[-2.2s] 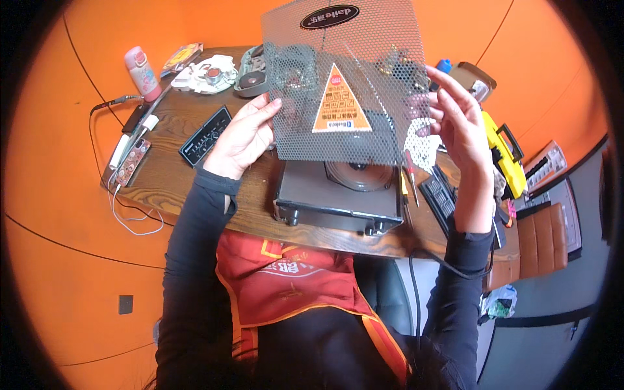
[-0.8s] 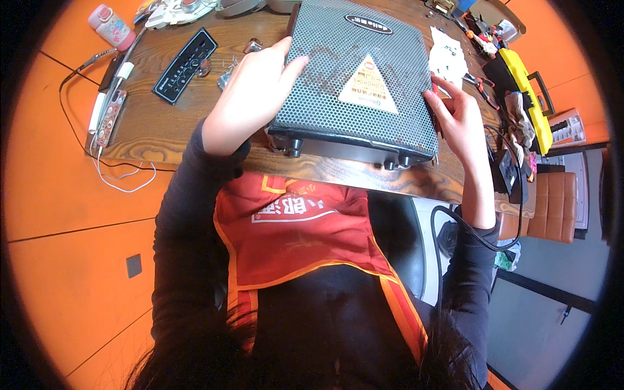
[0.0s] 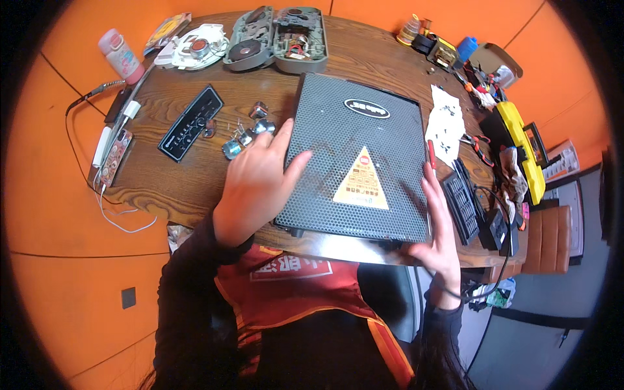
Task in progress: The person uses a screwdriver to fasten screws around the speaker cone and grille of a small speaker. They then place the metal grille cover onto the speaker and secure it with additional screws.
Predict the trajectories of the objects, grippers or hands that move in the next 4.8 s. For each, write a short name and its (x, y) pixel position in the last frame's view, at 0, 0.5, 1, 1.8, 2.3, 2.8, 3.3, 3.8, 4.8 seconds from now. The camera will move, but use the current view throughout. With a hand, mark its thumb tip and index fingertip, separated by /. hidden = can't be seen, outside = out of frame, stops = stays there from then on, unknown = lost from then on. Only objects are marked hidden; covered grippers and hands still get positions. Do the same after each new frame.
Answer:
perforated metal speaker grille with triangle sticker: (359, 163) (362, 158) (361, 160) (353, 162) (352, 159) (356, 159) (359, 161) (363, 160) (374, 161)
yellow-handled screwdriver: (424, 192) (424, 192) (424, 192) (424, 192) (415, 174) (454, 185) (447, 80) (475, 80) (351, 25)
left hand: (305, 158)/(287, 123) (305, 158)/(294, 113) (300, 157)/(293, 117) (295, 156)/(287, 119) (292, 150)/(287, 116) (296, 156)/(288, 120) (303, 161)/(286, 122) (297, 145)/(296, 117) (320, 103)/(317, 82)
right hand: (403, 247)/(420, 179) (407, 236)/(422, 193) (409, 238)/(433, 192) (443, 190)/(441, 171) (419, 176)/(415, 159) (449, 170)/(448, 163) (445, 41)/(439, 70) (473, 55)/(473, 87) (325, 12)/(348, 41)

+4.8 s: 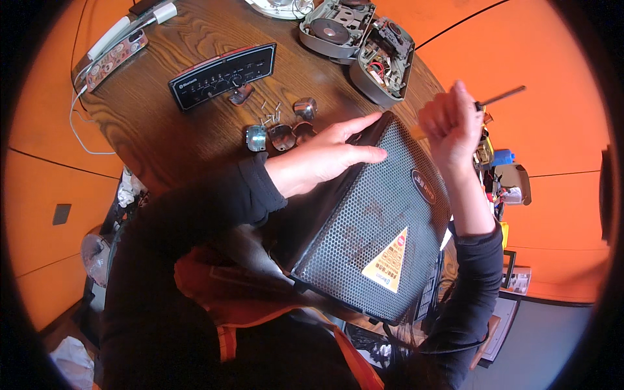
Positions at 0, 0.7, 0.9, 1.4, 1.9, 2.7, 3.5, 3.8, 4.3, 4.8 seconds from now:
yellow-handled screwdriver: (470, 109) (407, 153) (422, 135) (482, 283) (415, 341) (389, 333) (395, 341) (390, 334) (511, 241) (504, 190)
left hand: (384, 152)/(384, 120) (375, 153)/(379, 126) (380, 155)/(380, 117) (358, 336)/(391, 335) (302, 267)/(335, 248) (285, 253)/(308, 235) (305, 281)/(326, 257) (302, 272)/(323, 250) (329, 300)/(371, 268) (336, 296)/(370, 269)
right hand: (459, 78)/(455, 118) (384, 128)/(399, 135) (407, 117)/(408, 119) (500, 265)/(492, 248) (422, 320)/(424, 304) (384, 307)/(398, 296) (394, 321)/(402, 311) (389, 312)/(396, 303) (524, 220)/(504, 235) (509, 165)/(493, 189)

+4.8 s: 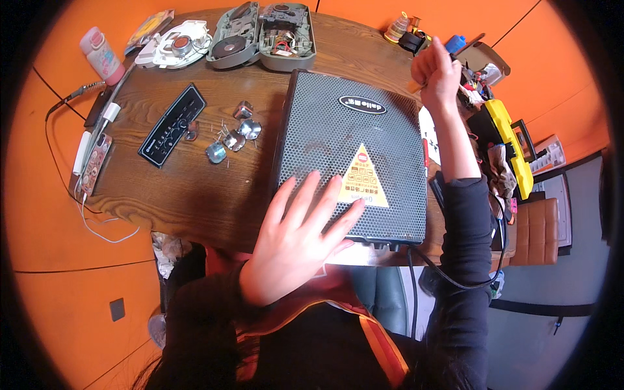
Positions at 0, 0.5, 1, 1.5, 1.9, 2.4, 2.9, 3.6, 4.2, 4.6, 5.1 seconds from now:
perforated metal speaker grille with triangle sticker: (356, 157) (356, 158) (355, 159) (356, 159) (355, 159) (353, 157) (354, 158) (343, 167) (345, 160) stops
yellow-handled screwdriver: (447, 61) (442, 76) (443, 74) (442, 79) (445, 83) (467, 90) (431, 145) (427, 155) (414, 256) (402, 259) (402, 257)
left hand: (345, 244)/(356, 202) (373, 241)/(404, 190) (375, 240)/(409, 191) (382, 249)/(409, 194) (388, 243)/(411, 197) (382, 247)/(409, 199) (382, 242)/(403, 202) (407, 127)/(412, 107) (396, 141)/(407, 118) (400, 135)/(404, 113) (393, 125)/(405, 114)
right hand: (435, 38)/(439, 69) (431, 52)/(431, 79) (434, 50)/(438, 78) (432, 56)/(435, 84) (435, 58)/(440, 89) (455, 63)/(451, 90) (412, 139)/(416, 112) (408, 144)/(409, 120) (386, 250)/(396, 215) (374, 250)/(396, 202) (380, 242)/(395, 211)

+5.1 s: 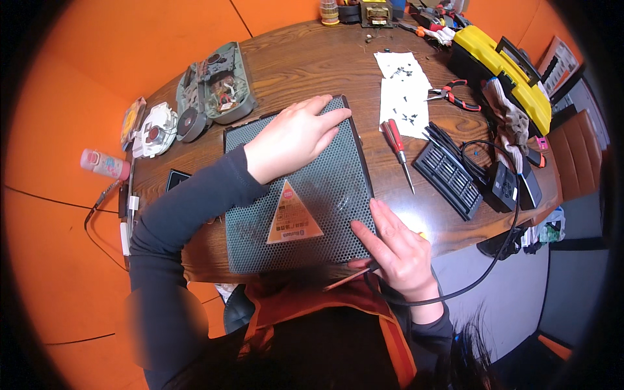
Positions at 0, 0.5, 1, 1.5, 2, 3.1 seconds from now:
yellow-handled screwdriver: (375, 266) (379, 270) (387, 262) (454, 186) (405, 75) (414, 75)
left hand: (334, 130)/(345, 111) (332, 135)/(343, 112) (330, 143)/(333, 93) (334, 145)/(329, 94) (334, 143)/(332, 95) (323, 210)/(329, 136)
right hand: (352, 254)/(355, 222) (358, 250)/(355, 230) (355, 256)/(360, 217) (451, 161)/(433, 179) (413, 46)/(399, 75) (412, 62)/(408, 59)

